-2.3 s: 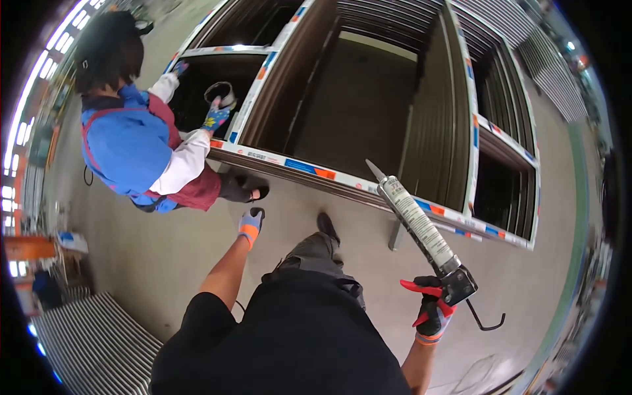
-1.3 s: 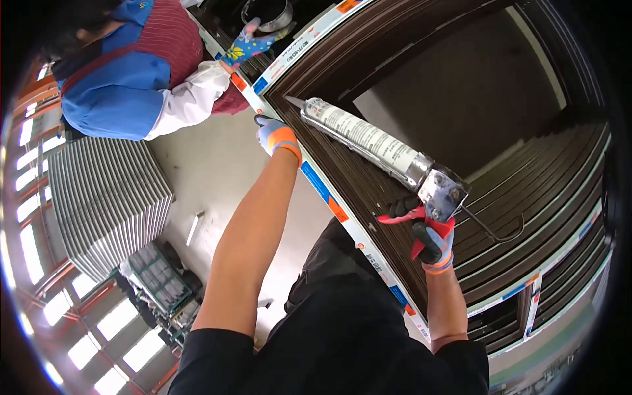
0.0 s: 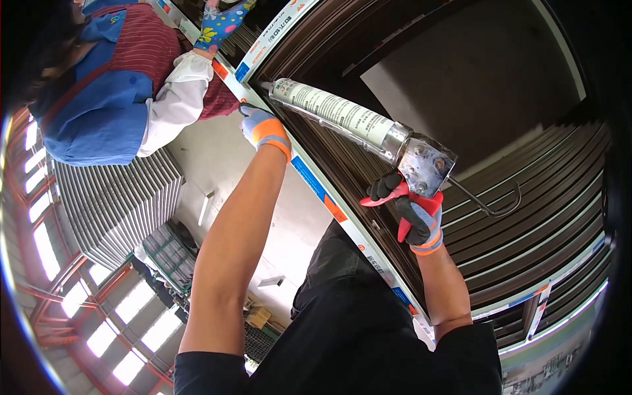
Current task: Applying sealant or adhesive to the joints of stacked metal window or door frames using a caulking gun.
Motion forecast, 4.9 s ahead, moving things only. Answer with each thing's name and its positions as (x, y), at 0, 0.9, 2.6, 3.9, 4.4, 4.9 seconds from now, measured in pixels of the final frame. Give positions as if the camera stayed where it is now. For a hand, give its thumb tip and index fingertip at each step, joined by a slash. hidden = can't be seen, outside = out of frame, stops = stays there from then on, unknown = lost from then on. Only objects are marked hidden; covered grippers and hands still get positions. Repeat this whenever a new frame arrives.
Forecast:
caulking gun with red handle: (379, 135) (371, 143) (404, 137) (375, 127) (367, 128) (397, 155)
left hand: (251, 106)/(253, 114) (249, 106)/(260, 119) (274, 144)/(271, 137) (256, 110)/(239, 105) (241, 115)/(234, 111) (241, 103)/(259, 110)
right hand: (400, 208)/(392, 183) (395, 216)/(385, 191) (418, 191)/(404, 180) (398, 191)/(390, 169) (391, 192)/(386, 168) (418, 231)/(404, 212)

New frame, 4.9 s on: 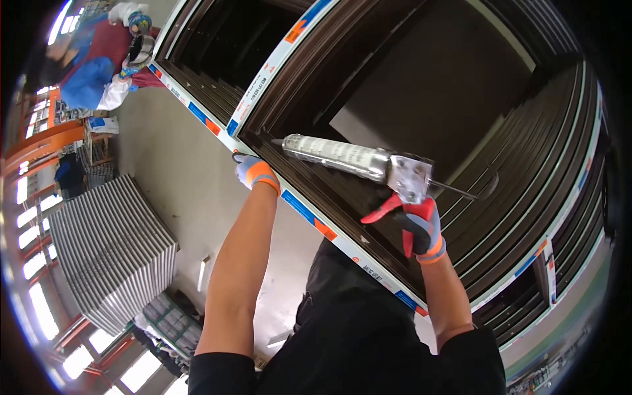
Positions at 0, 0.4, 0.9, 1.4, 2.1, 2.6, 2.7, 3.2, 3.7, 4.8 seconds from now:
caulking gun with red handle: (367, 164) (445, 193) (427, 267) (413, 221) (422, 242) (434, 242) (435, 241) (437, 242) (434, 239) (436, 248)
left hand: (233, 154)/(249, 161) (247, 145)/(258, 151) (352, 273)/(373, 243) (342, 243)/(351, 234) (372, 236)/(396, 226) (402, 240)/(413, 239) (405, 238)/(415, 238) (402, 235)/(416, 239) (402, 237)/(414, 238) (398, 256)/(411, 250)
right hand: (401, 220)/(386, 211) (438, 266)/(431, 239) (380, 284)/(396, 278) (366, 295)/(414, 280) (422, 275)/(447, 274) (428, 278)/(449, 280) (428, 279)/(449, 282) (431, 280)/(451, 285) (429, 275)/(449, 281) (432, 281)/(455, 282)

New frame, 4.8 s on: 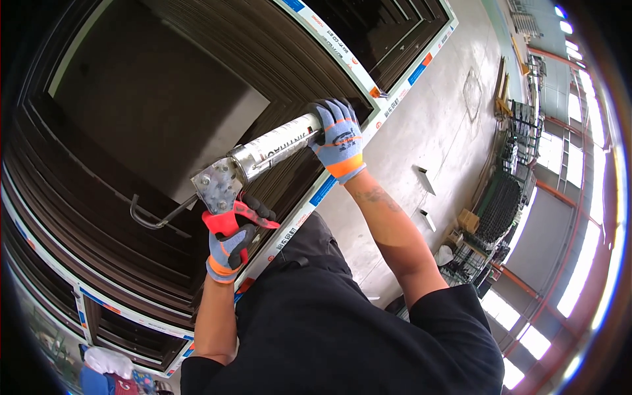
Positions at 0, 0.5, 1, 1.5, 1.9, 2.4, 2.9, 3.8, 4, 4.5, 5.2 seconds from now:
caulking gun with red handle: (253, 160) (216, 174) (245, 162) (249, 155) (251, 154) (249, 154) (248, 154) (175, 193) (127, 187) (394, 186) (470, 177)
left hand: (251, 233)/(251, 205) (212, 245)/(212, 202) (232, 216)/(240, 195) (234, 204)/(241, 194) (236, 202)/(243, 191) (235, 202)/(243, 189) (238, 211)/(245, 192) (139, 263)/(154, 214) (153, 223)/(125, 200) (376, 200)/(395, 183) (459, 168)/(475, 158)
right hand: (312, 135)/(312, 105) (276, 152)/(265, 123) (298, 144)/(292, 123) (304, 141)/(304, 117) (306, 139)/(306, 114) (305, 143)/(301, 112) (299, 139)/(294, 109) (242, 178)/(236, 146) (203, 209)/(193, 169) (404, 201)/(389, 185) (470, 221)/(459, 199)

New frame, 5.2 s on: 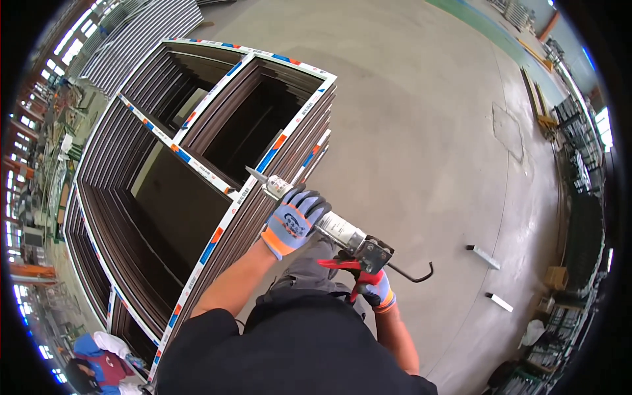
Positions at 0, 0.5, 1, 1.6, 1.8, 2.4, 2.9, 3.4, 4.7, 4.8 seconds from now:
caulking gun with red handle: (338, 230) (317, 128) (270, 97) (270, 118) (265, 124) (262, 128) (261, 127) (268, 133) (263, 128) (263, 132)
left hand: (315, 224)/(327, 206) (300, 135)/(302, 115) (200, 167)/(188, 184) (195, 171)/(185, 184) (196, 168)/(189, 183) (196, 165)/(190, 177) (195, 166)/(189, 180) (195, 164)/(190, 178) (194, 171)/(189, 181) (194, 171)/(189, 180)
right hand: (361, 287)/(345, 262) (345, 157)/(338, 144) (304, 90)/(290, 92) (288, 89)/(281, 103) (283, 93)/(274, 108) (278, 99)/(272, 113) (279, 99)/(272, 110) (287, 101)/(277, 115) (279, 99)/(274, 113) (278, 103)/(275, 117)

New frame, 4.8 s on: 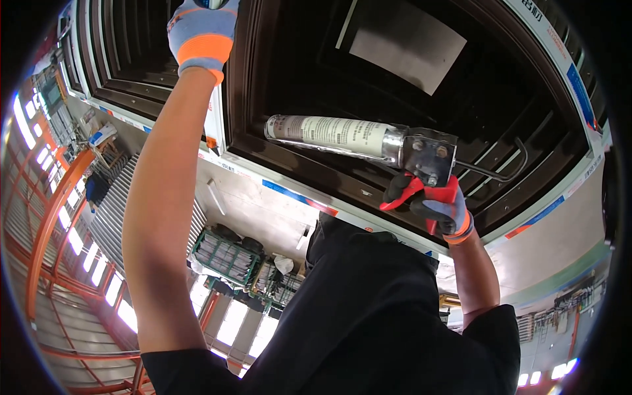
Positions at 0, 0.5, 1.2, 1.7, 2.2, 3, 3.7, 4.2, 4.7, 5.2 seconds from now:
caulking gun with red handle: (375, 141) (364, 140) (362, 137) (360, 142) (363, 144) (443, 146) (372, 104) (356, 74) (356, 76) (350, 78)
left hand: outside outside/(201, 2) (226, 0)/(204, 3) outside outside outside outside outside unknown
right hand: (422, 209)/(404, 175) (411, 201)/(393, 169) (409, 194)/(394, 165) (402, 202)/(392, 177) (405, 204)/(398, 178) (421, 245)/(426, 206) (333, 186)/(330, 170) (320, 166)/(320, 144) stops

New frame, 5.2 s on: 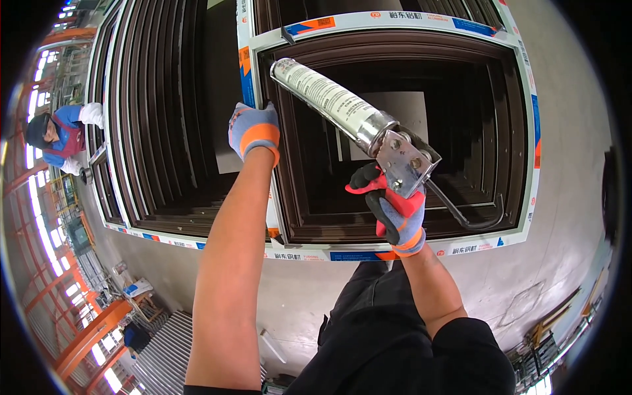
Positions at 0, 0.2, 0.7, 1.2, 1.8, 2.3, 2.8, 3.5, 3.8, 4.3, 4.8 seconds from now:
caulking gun with red handle: (361, 121) (361, 123) (368, 126) (377, 123) (377, 128) (364, 132) (364, 131) (363, 128) (368, 129) (373, 123) (448, 160)
left hand: (267, 102)/(250, 114) (269, 101)/(250, 113) (268, 101)/(251, 113) (269, 102)/(252, 114) (253, 102)/(221, 110) (251, 100)/(235, 112) (249, 101)/(230, 111) (262, 103)/(228, 114) (262, 104)/(244, 115) (266, 103)/(243, 115) (269, 98)/(245, 111)
right hand: (371, 198)/(367, 178) (374, 202)/(364, 182) (382, 206)/(372, 186) (388, 211)/(381, 181) (374, 196)/(370, 162) (349, 196)/(347, 171) (352, 190)/(349, 177) (355, 190)/(348, 181) (362, 190)/(355, 181) (371, 189)/(363, 183) (458, 240)/(448, 234)

